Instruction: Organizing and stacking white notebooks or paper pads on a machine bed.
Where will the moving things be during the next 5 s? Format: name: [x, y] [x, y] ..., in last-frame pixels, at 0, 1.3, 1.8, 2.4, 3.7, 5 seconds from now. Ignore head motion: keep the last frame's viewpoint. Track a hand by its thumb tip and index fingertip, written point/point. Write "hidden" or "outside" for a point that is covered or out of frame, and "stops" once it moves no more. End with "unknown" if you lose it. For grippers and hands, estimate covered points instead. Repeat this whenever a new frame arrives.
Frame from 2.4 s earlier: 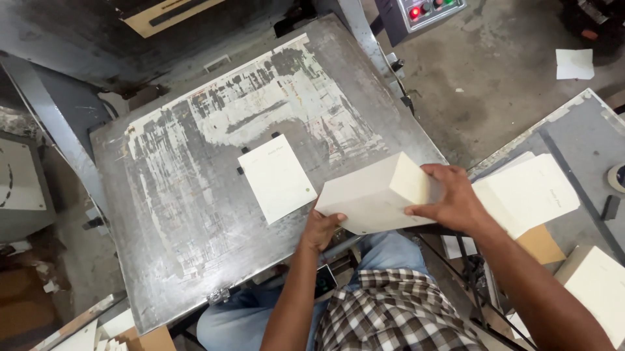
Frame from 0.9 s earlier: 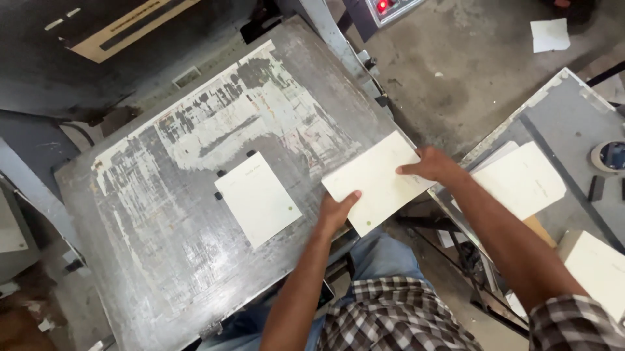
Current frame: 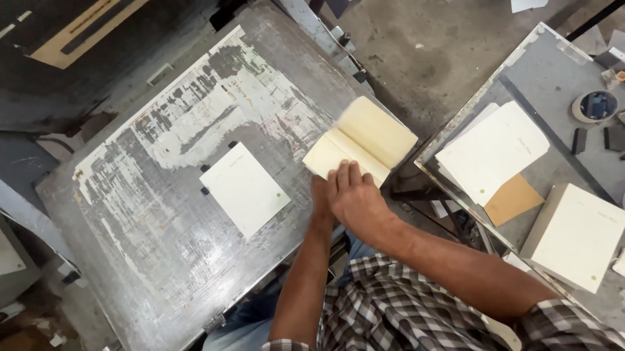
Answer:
thick stack of white printed sheets: [359, 146] [369, 155] [363, 144] [356, 145] [360, 144] [507, 155]
left hand: [347, 173]/[343, 174] [352, 176]/[327, 157] [341, 175]/[312, 148] [339, 182]/[310, 149] [336, 179]/[318, 156] [497, 176]/[492, 168]
right hand: [346, 192]/[341, 166] [401, 144]/[413, 99] [398, 148]/[398, 117] [385, 159]/[383, 133] [387, 153]/[389, 124] [553, 144]/[573, 130]

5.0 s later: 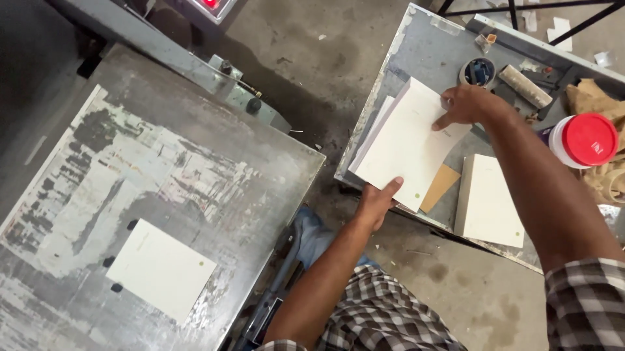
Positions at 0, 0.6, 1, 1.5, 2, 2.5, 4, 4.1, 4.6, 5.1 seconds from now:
thick stack of white printed sheets: [490, 201] [490, 201] [490, 201] [490, 201] [490, 201] [490, 201] [516, 193] [523, 190] [412, 187] [243, 181]
left hand: [399, 181]/[395, 171] [411, 206]/[412, 177] [404, 212]/[412, 179] [302, 289]/[300, 276] [290, 296]/[288, 286] [289, 296]/[288, 285] [296, 295]/[292, 283] [297, 294]/[294, 282] [293, 293]/[291, 283] [246, 306]/[239, 271]
right hand: [437, 132]/[450, 113] [435, 130]/[444, 96] [441, 129]/[434, 116] [547, 218]/[545, 218] [520, 235]/[519, 237] [532, 241]/[509, 255] [521, 218]/[495, 214] [532, 209]/[516, 202] [496, 121]/[474, 116] [304, 205]/[278, 190]

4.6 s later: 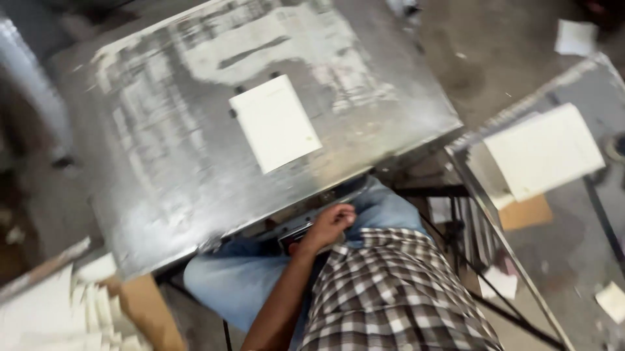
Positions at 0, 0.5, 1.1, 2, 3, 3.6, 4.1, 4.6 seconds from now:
thick stack of white printed sheets: [539, 193] [430, 76] [246, 188] [293, 156] [299, 155] [297, 153] [296, 143] [294, 151]
left hand: [352, 217]/[353, 210] [360, 173]/[356, 152] [242, 204]/[223, 198] [295, 169]/[299, 144] [259, 205]/[243, 154] [279, 192]/[232, 148] [278, 171]/[251, 153] [275, 177]/[251, 159]
right hand: outside/[624, 178] [486, 117]/[459, 98] [298, 212]/[294, 202] [326, 170]/[321, 133] [329, 161]/[330, 129] [326, 164]/[327, 111] [321, 148]/[328, 124] [320, 156]/[326, 124]

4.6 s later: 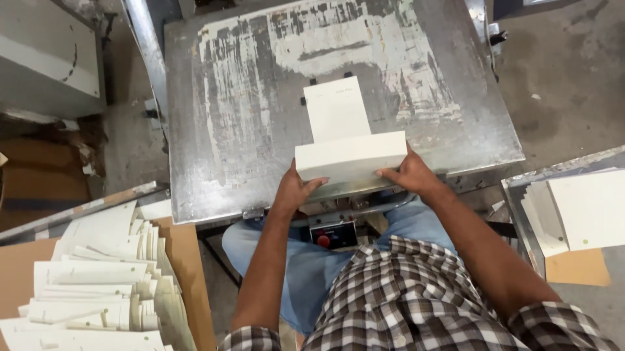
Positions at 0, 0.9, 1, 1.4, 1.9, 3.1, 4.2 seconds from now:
thick stack of white printed sheets: [352, 160] [359, 166] [359, 170] [354, 187] [369, 179] [359, 177] [358, 172]
left hand: [327, 179]/[309, 156] [341, 187]/[332, 176] [338, 191]/[332, 180] [327, 202]/[323, 189] [367, 202]/[343, 180] [424, 251]/[412, 211] [388, 211]/[341, 177]
right hand: [376, 171]/[389, 143] [390, 170]/[401, 152] [393, 173]/[405, 155] [393, 185]/[390, 164] [384, 180]/[398, 168] [387, 174]/[399, 166] [386, 174]/[397, 165]

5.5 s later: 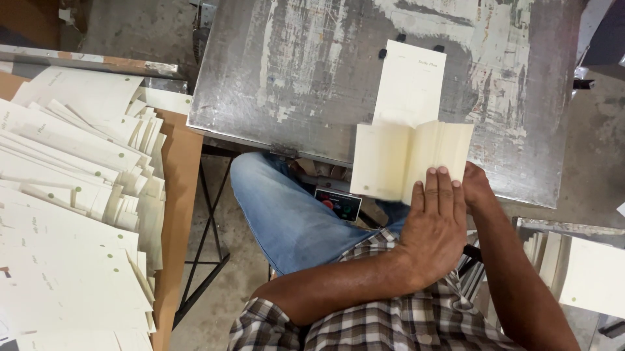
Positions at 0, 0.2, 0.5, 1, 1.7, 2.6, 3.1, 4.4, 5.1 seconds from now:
thick stack of white printed sheets: [410, 161] [406, 159] [403, 163] [397, 167] [394, 178] [494, 158] [492, 157] [520, 150] [526, 150]
left hand: [453, 225]/[452, 182] [456, 227]/[457, 189] [472, 240]/[469, 206] [356, 175]/[339, 180] [352, 175]/[352, 176] [446, 157]/[455, 121] [461, 152]/[467, 130] [472, 149]/[454, 144] [471, 147]/[456, 143]
right hand: [440, 171]/[442, 169] [440, 173]/[444, 169] [435, 168]/[439, 166] [430, 174]/[441, 168] [433, 189]/[447, 175] [506, 190]/[547, 169] [497, 182]/[512, 171] [504, 171]/[539, 140] [493, 164]/[527, 138]

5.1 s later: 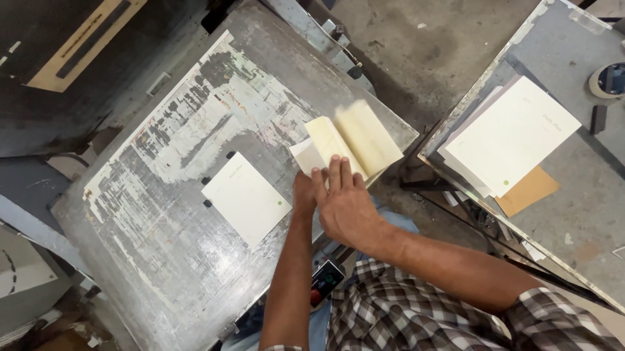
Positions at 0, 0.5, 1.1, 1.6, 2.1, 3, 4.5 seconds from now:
left hand: [326, 169]/[320, 170] [326, 170]/[321, 171] [328, 173]/[315, 164] [331, 180]/[308, 166] [323, 180]/[295, 156] [326, 178]/[304, 158] [323, 170]/[311, 161]
right hand: [329, 203]/[322, 167] [328, 208]/[325, 170] [379, 141]/[399, 101] [381, 144]/[380, 112] [375, 149]/[382, 102] [374, 159]/[374, 133] [369, 142]/[371, 120]

